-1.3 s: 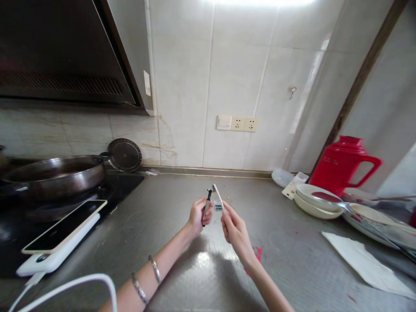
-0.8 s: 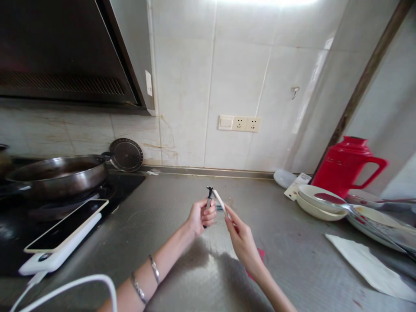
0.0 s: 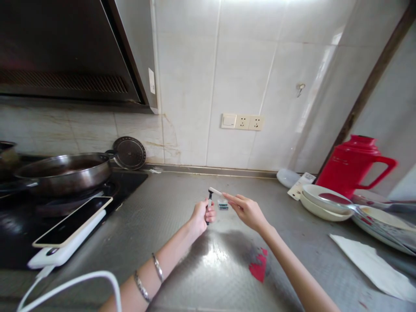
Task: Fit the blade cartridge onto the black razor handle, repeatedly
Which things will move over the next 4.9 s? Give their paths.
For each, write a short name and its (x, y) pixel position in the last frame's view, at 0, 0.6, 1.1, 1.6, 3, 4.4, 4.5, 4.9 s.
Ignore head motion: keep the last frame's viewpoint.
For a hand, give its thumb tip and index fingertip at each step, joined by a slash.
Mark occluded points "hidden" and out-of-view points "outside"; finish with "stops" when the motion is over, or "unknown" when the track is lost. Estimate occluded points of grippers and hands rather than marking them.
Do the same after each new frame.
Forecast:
black razor handle: (209, 205) (205, 199) (203, 197) (205, 199) stops
white toothbrush: (224, 197) (226, 194) (226, 211) (217, 220) stops
razor blade cartridge: hidden hidden hidden hidden (221, 205) (223, 195) (223, 195) (219, 193)
left hand: (208, 200)/(212, 203) (206, 193)/(209, 199) (204, 189)/(206, 196) (206, 191)/(208, 198) (208, 196)/(210, 203) (207, 195)/(209, 202) (206, 195)/(209, 201) (209, 197)/(211, 199)
right hand: (232, 204)/(224, 196) (230, 202)/(226, 194) (224, 207)/(227, 217) (216, 216)/(217, 220) (225, 204)/(223, 204) (226, 196)/(224, 199) (226, 195)/(223, 198) (223, 194)/(220, 191)

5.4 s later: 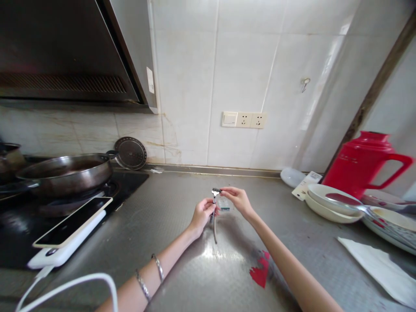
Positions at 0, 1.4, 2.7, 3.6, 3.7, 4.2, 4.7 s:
razor blade cartridge: (216, 190) (216, 192) (216, 191) (216, 192) (216, 192) (204, 186) (201, 189)
left hand: (218, 204)/(216, 203) (219, 207)/(218, 205) (219, 205)/(217, 203) (220, 205)/(218, 204) (220, 205)/(218, 204) (212, 198)/(211, 197) (210, 198)/(206, 199)
right hand: (222, 193)/(220, 190) (221, 194)/(219, 193) (221, 193)/(219, 191) (222, 193)/(219, 192) (222, 193)/(219, 192) (222, 191)/(220, 197) (204, 210)/(210, 216)

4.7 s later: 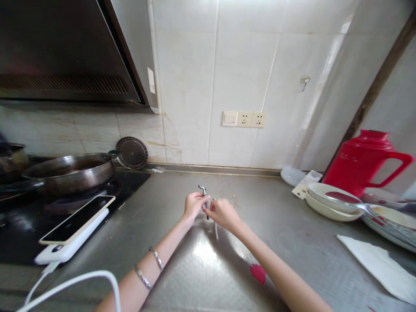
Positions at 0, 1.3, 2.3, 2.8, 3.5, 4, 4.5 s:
black razor handle: (206, 204) (205, 210) (213, 213) stops
razor blade cartridge: (202, 187) (198, 206) (198, 205) (202, 195) (214, 197) (217, 201) (216, 196)
left hand: (210, 197)/(206, 198) (200, 191)/(199, 201) (199, 210)/(202, 203) (202, 197)/(201, 191) (211, 196)/(215, 195) (213, 196)/(218, 201) (212, 198)/(213, 195)
right hand: (205, 209)/(211, 214) (209, 211)/(210, 214) (234, 200)/(234, 208) (231, 198)/(228, 197) (218, 200)/(216, 190) (219, 197)/(216, 188) (221, 196)/(219, 195)

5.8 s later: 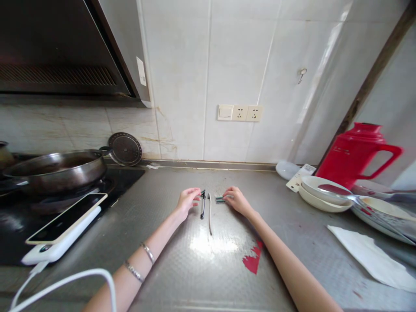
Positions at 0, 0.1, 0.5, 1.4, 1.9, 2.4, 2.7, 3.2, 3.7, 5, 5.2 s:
black razor handle: (203, 206) (203, 206) (203, 206) (205, 203) (213, 198) (264, 202) (274, 209) hidden hidden (274, 209) (274, 209)
white toothbrush: (210, 214) (210, 214) (210, 214) (210, 214) (210, 214) (210, 214) (212, 214) (224, 205) (250, 208) (282, 215) (282, 215)
left hand: (201, 191)/(200, 191) (202, 192)/(201, 191) (202, 194)/(201, 193) (203, 207)/(200, 209) (212, 203)/(208, 203) (212, 211)/(206, 210) (213, 211)/(208, 213) (222, 204)/(219, 206) (243, 209)/(234, 209) (219, 203)/(218, 193) (223, 204)/(220, 192)
right hand: (224, 198)/(223, 198) (224, 198)/(222, 198) (225, 196)/(223, 198) (223, 193)/(220, 195) (210, 191)/(211, 191) (255, 193)/(253, 195) (265, 202)/(265, 207) (248, 195)/(248, 201) (245, 195)/(246, 202) (283, 200)/(280, 204) (276, 200)/(273, 201)

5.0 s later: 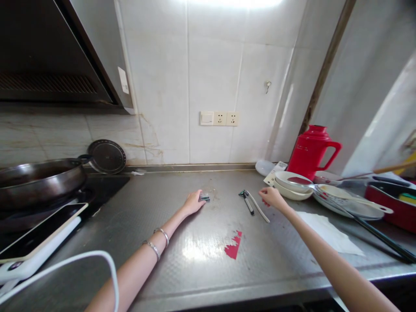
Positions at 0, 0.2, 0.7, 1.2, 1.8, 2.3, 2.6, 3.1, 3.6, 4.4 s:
clear plastic cartridge case: (205, 198) (205, 197) (227, 207) (258, 196) (262, 200) stops
left hand: (205, 202)/(203, 193) (208, 203)/(205, 192) (227, 216)/(226, 198) (192, 197)/(190, 191) (166, 186)/(167, 189) (166, 188)/(167, 190) (167, 190)/(169, 191) (177, 197)/(174, 191) stops
right hand: (260, 194)/(258, 198) (254, 194)/(251, 195) (229, 217)/(223, 202) (260, 202)/(254, 190) (265, 203)/(261, 195) (248, 183)/(247, 181) (225, 191)/(222, 187) (220, 199)/(220, 194) (221, 199)/(219, 196) (227, 195)/(225, 188)

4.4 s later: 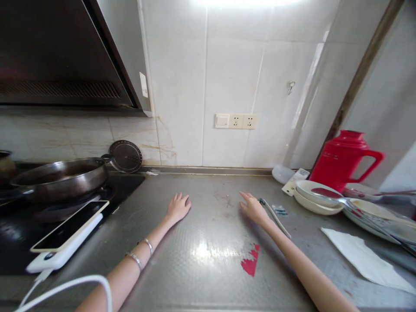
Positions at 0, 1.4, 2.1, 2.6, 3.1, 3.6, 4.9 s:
black razor handle: (263, 204) (243, 200) (217, 206) (209, 207) (202, 208) stops
white toothbrush: (276, 218) (276, 218) (276, 218) (276, 218) (276, 218) (277, 220) (211, 212)
left hand: (190, 202)/(189, 196) (223, 198)/(223, 204) (217, 201)/(214, 210) unknown
right hand: (243, 203)/(240, 194) (247, 206)/(244, 203) (224, 210)/(225, 211) (257, 208)/(255, 210) (276, 214)/(279, 217) (272, 215)/(274, 217) (211, 208)/(214, 210)

